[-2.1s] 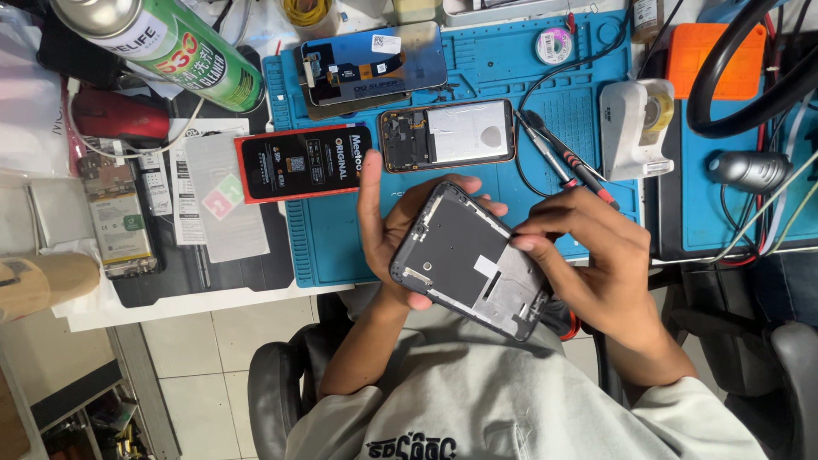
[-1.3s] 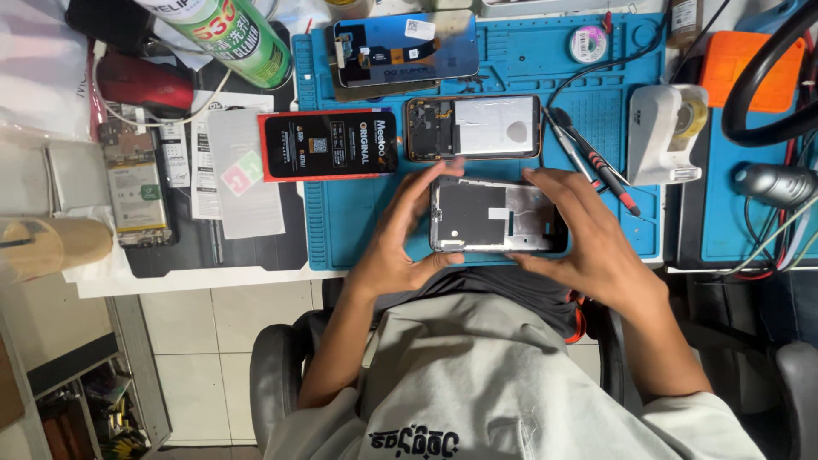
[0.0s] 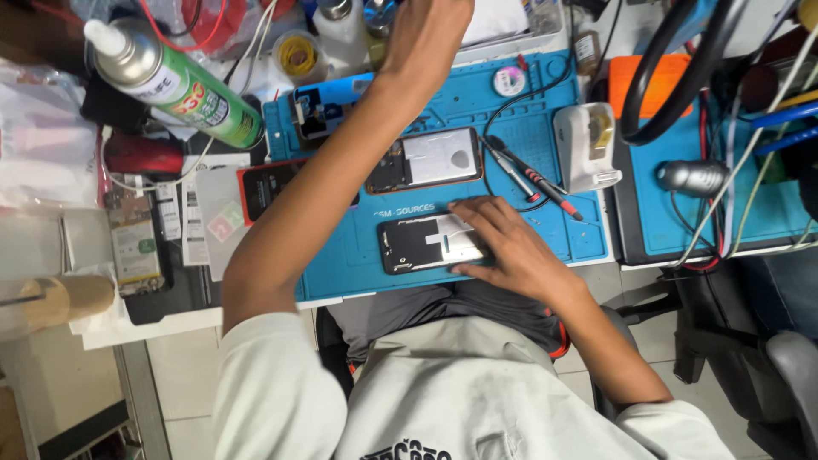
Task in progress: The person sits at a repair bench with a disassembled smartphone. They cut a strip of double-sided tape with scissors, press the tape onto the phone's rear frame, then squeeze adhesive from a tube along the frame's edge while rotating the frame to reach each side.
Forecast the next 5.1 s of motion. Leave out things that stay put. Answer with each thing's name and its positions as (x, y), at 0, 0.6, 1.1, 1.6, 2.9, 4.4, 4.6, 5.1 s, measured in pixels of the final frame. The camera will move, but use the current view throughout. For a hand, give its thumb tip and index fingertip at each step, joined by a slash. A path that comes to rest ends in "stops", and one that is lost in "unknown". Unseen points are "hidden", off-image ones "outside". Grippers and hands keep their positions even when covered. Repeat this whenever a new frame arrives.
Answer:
black adhesive tube: hidden hidden hidden hidden (370, 195) (372, 187) (364, 195) (343, 205)
small white tube cap: hidden hidden hidden hidden (372, 160) (322, 149) (311, 160) (275, 206)
left hand: (438, 25)/outside outside (459, 36)/(462, 14) outside (362, 216)/(368, 211) (380, 196)/(380, 194) (377, 199)/(369, 197) (368, 200)/(355, 193)
right hand: (456, 274)/(451, 205) (515, 246)/(518, 186) (514, 245)/(515, 196) (496, 240)/(497, 193) (367, 210)/(365, 167) (391, 201)/(389, 191) (378, 207)/(377, 197) (376, 208)/(369, 205)

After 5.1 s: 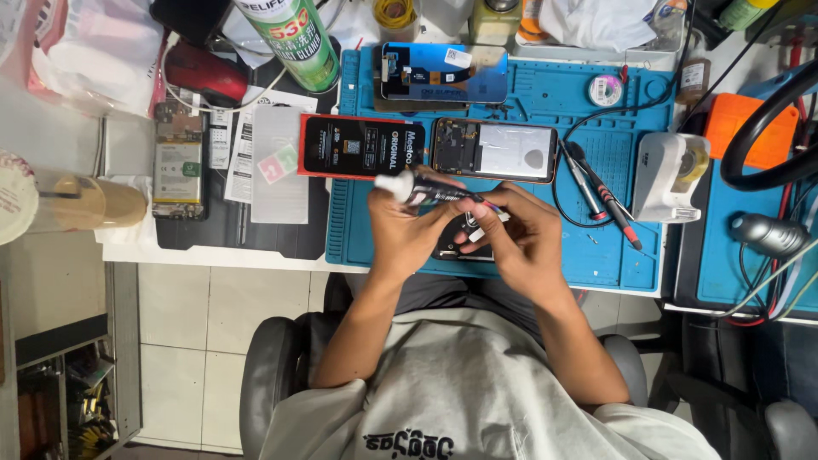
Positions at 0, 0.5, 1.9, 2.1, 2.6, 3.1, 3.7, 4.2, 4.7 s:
black phone frame with silver plate: (468, 240) (468, 240) (468, 240) (468, 240) (468, 240) (468, 240) (483, 247) (468, 216) (534, 274)
black adhesive tube: (441, 195) (485, 205) (510, 213) (507, 210) (649, 227) (709, 252) (665, 266) (699, 286) (711, 305)
small white tube cap: (385, 183) (421, 196) (442, 215) (439, 219) (517, 78) (527, 90) (537, 101) stops
left hand: (472, 197)/(458, 186) (499, 202)/(474, 177) (445, 203)/(435, 203) (441, 224)/(435, 207) (521, 92)/(516, 77) (580, 111)/(577, 93) (448, 283)/(453, 204) (489, 235)/(508, 153) (540, 204)/(618, 193)
right hand: (475, 207)/(466, 201) (511, 209)/(508, 205) (461, 222)/(468, 195) (459, 224)/(464, 199) (602, 219)/(616, 193) (656, 235)/(672, 214) (619, 254)/(627, 226) (674, 286)/(678, 244) (659, 297)/(696, 261)

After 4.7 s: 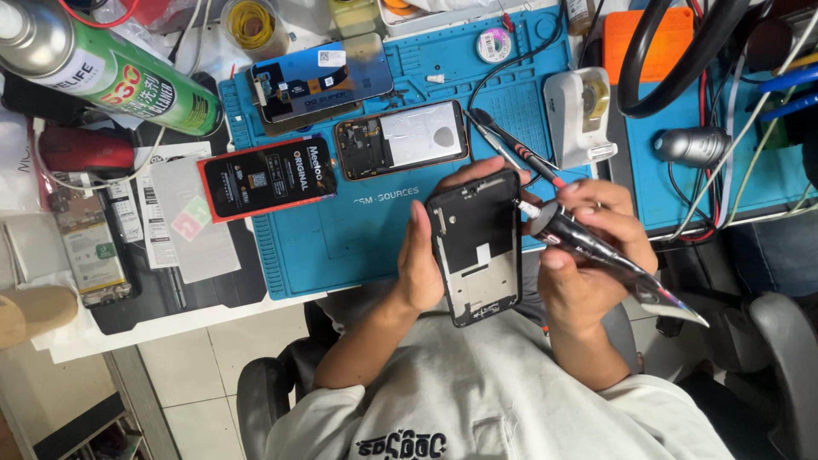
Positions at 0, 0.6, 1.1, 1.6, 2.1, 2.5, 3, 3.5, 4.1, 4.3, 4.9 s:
black phone frame with silver plate: (477, 248) (483, 259) (484, 263) (454, 236) (387, 235) (402, 228) (405, 221) (409, 218) (414, 214) (418, 209) (417, 197)
black adhesive tube: (601, 256) (583, 262) (577, 262) (553, 205) (371, 229) (367, 209) (377, 205) (385, 200) (394, 197) (402, 193) (410, 192)
translucent screen protector sheet with pink and green sticker: (196, 218) (196, 218) (196, 218) (196, 218) (196, 218) (180, 229) (181, 239) (183, 247) (175, 216) (163, 202) (172, 207)
left hand: (409, 201)/(493, 162) (400, 220)/(493, 177) (400, 211)/(492, 176) (336, 204)/(397, 161) (187, 304)/(221, 240) (188, 282)/(159, 276) (203, 287)/(153, 282) (210, 291)/(165, 289) (201, 263)/(159, 253) (188, 247)/(145, 236) (204, 248)/(161, 240)
right hand: (550, 261)/(581, 212) (528, 243)/(565, 212) (518, 235)/(556, 206) (512, 205)/(520, 176) (350, 254)/(342, 218) (348, 229)/(343, 206) (359, 224)/(353, 204) (366, 217)/(360, 199) (374, 214)/(368, 194) (379, 209)/(375, 191) (388, 209)/(378, 175)

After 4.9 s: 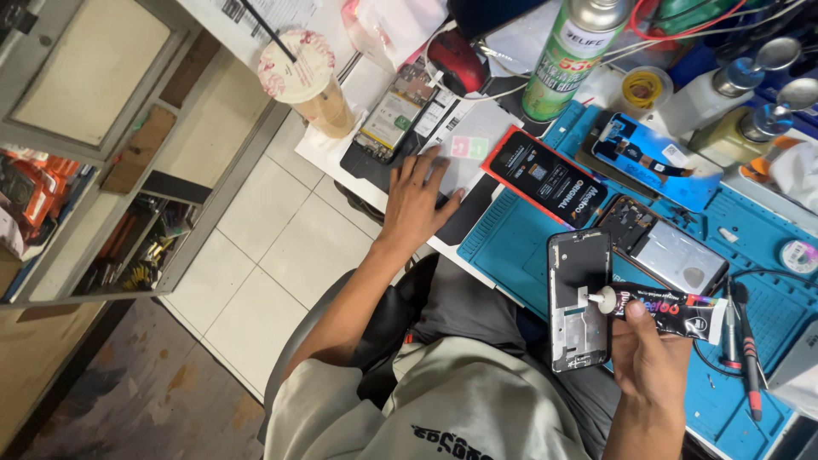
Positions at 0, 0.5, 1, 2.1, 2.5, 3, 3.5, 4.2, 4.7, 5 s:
black phone frame with silver plate: (580, 299) (615, 329) (715, 430) outside outside outside outside outside outside outside
black adhesive tube: (665, 310) (712, 355) outside outside outside outside outside outside outside outside
translucent screen protector sheet with pink and green sticker: (465, 149) (472, 164) stops
left hand: (459, 193)/(444, 162) (533, 253)/(540, 207) (722, 341)/(803, 384) (804, 416)/outside (807, 407)/outside outside (799, 400)/outside (799, 397)/outside (792, 396)/outside (786, 394)/outside
right hand: (634, 304)/(645, 274) (675, 341)/(689, 311) outside/(781, 442) outside outside outside outside outside outside outside

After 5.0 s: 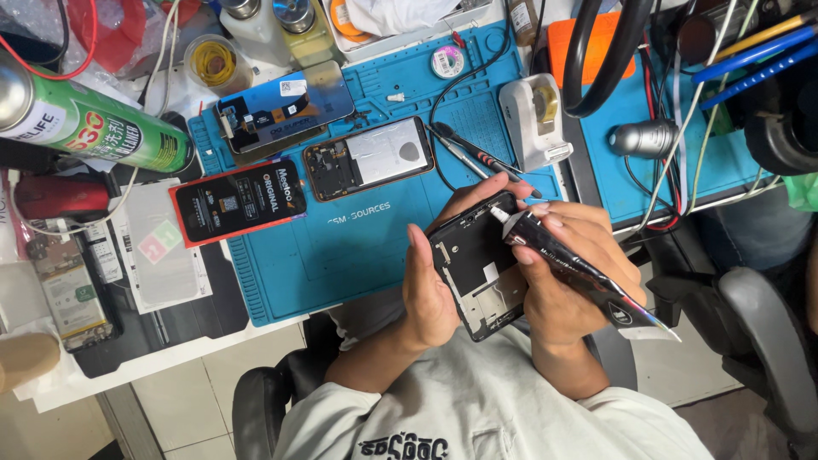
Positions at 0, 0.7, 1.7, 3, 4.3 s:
black phone frame with silver plate: (483, 266) (475, 263) (474, 259) (465, 256) (465, 250)
black adhesive tube: (580, 271) (569, 267) (569, 263) (557, 263) (558, 258)
left hand: (400, 225)/(503, 182) (396, 222)/(494, 180) (395, 219)/(493, 177) (389, 217)/(484, 178) (386, 211)/(482, 172)
right hand: (513, 242)/(548, 218) (504, 238)/(540, 215) (507, 230)/(537, 214) (504, 228)/(533, 210) (508, 220)/(535, 207)

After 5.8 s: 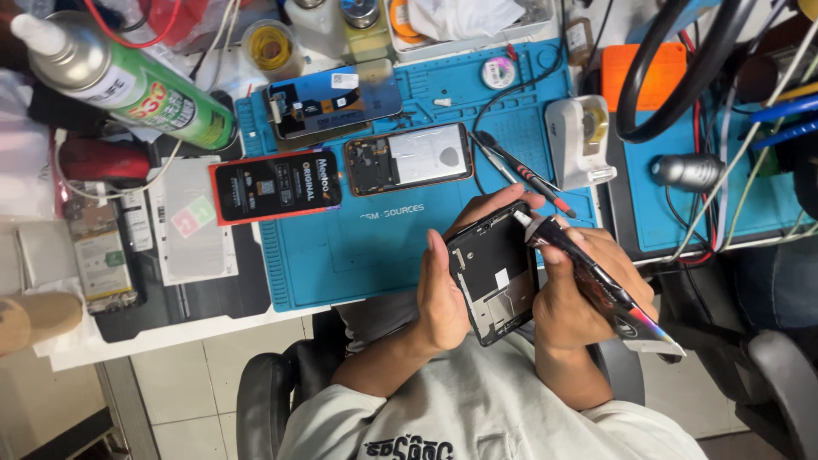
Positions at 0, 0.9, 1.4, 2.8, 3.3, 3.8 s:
black phone frame with silver plate: (496, 272) outside outside (466, 265) (616, 252) (564, 226)
black adhesive tube: (598, 281) (211, 377) outside (601, 239) (718, 277) (663, 241)
left hand: (421, 228)/(518, 190) outside outside (367, 235)/(472, 158) (545, 206)/(642, 167) (493, 181)/(589, 149)
right hand: (552, 240)/(575, 230) (177, 418)/(162, 356) outside (514, 210)/(557, 185) (636, 221)/(689, 217) (592, 188)/(635, 188)

